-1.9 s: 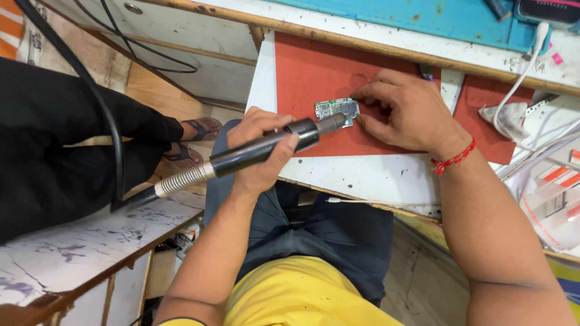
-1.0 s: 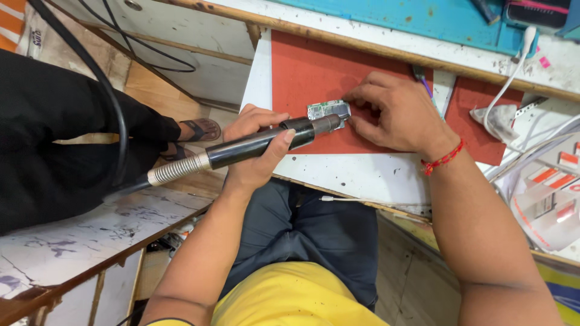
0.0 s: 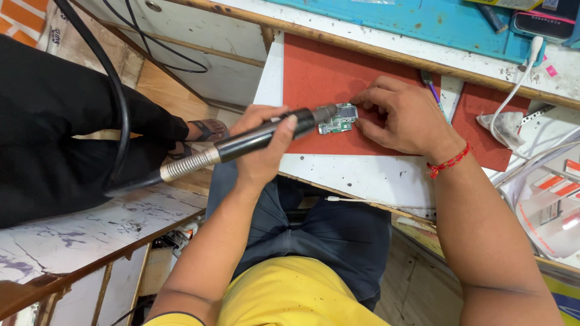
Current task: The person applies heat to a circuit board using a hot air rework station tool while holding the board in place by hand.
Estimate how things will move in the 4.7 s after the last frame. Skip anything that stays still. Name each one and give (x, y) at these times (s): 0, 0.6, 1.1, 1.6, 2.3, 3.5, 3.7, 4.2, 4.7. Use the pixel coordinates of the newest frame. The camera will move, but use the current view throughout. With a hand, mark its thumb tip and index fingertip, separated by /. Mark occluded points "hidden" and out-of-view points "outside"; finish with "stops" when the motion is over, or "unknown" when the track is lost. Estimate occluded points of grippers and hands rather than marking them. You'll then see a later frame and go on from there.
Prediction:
black hot air gun handpiece: (254, 140) (254, 145) (252, 140) (256, 138) (257, 123) (258, 136) (255, 131) (259, 135) (259, 140)
left hand: (295, 124)/(288, 113) (295, 127)/(289, 117) (294, 125)/(288, 113) (290, 127)/(286, 118) (294, 110)/(292, 102) (296, 121)/(292, 111) (294, 117)/(289, 108) (296, 119)/(290, 110) (296, 123)/(290, 113)
right hand: (361, 120)/(357, 102) (360, 120)/(356, 101) (363, 117)/(358, 101) (365, 120)/(360, 103) (364, 112)/(360, 91) (365, 119)/(359, 100) stops

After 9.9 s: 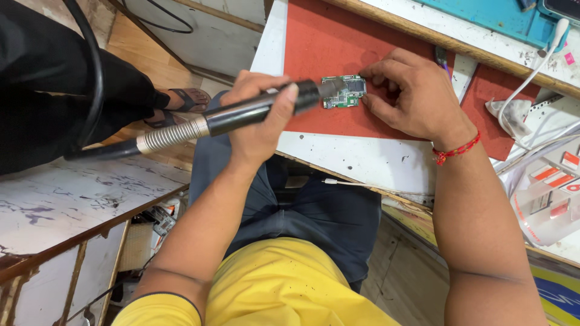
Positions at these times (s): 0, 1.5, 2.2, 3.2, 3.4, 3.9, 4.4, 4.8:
black hot air gun handpiece: (246, 112) (252, 123) (255, 121) (248, 113) (248, 112) (251, 115) (246, 114) (242, 116)

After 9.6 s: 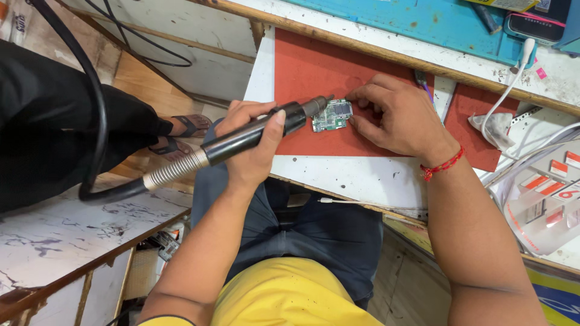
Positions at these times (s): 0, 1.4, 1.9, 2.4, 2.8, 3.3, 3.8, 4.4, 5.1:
black hot air gun handpiece: (240, 140) (242, 147) (240, 144) (245, 140) (243, 138) (247, 144) (251, 147) (235, 146) (234, 141)
left hand: (285, 121)/(279, 114) (289, 126)/(280, 115) (289, 121)/(283, 110) (285, 127)/(281, 117) (281, 121)/(278, 114) (287, 129)/(283, 119) (292, 134)/(286, 123) (269, 123)/(266, 118) (272, 118)/(270, 112)

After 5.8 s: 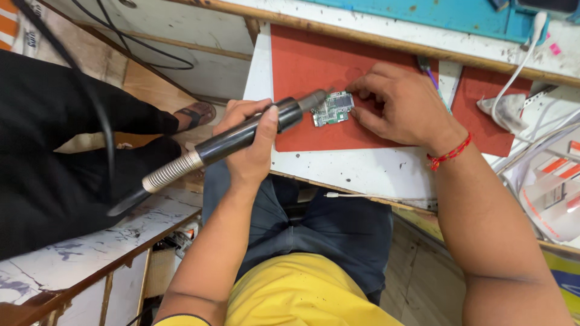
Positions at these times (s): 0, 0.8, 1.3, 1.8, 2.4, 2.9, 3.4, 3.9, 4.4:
left hand: (275, 111)/(268, 104) (293, 128)/(284, 115) (281, 116)/(273, 110) (276, 107)/(267, 99) (287, 127)/(278, 113) (286, 128)/(280, 117) (273, 109)/(267, 101) (275, 109)/(269, 100) (277, 117)/(270, 107)
right hand: (357, 109)/(352, 89) (357, 106)/(352, 86) (358, 107)/(354, 87) (356, 103)/(354, 84) (358, 101)/(356, 84) (366, 101)/(364, 80) (368, 98)/(365, 78) (363, 102)/(359, 81) (364, 97)/(361, 76)

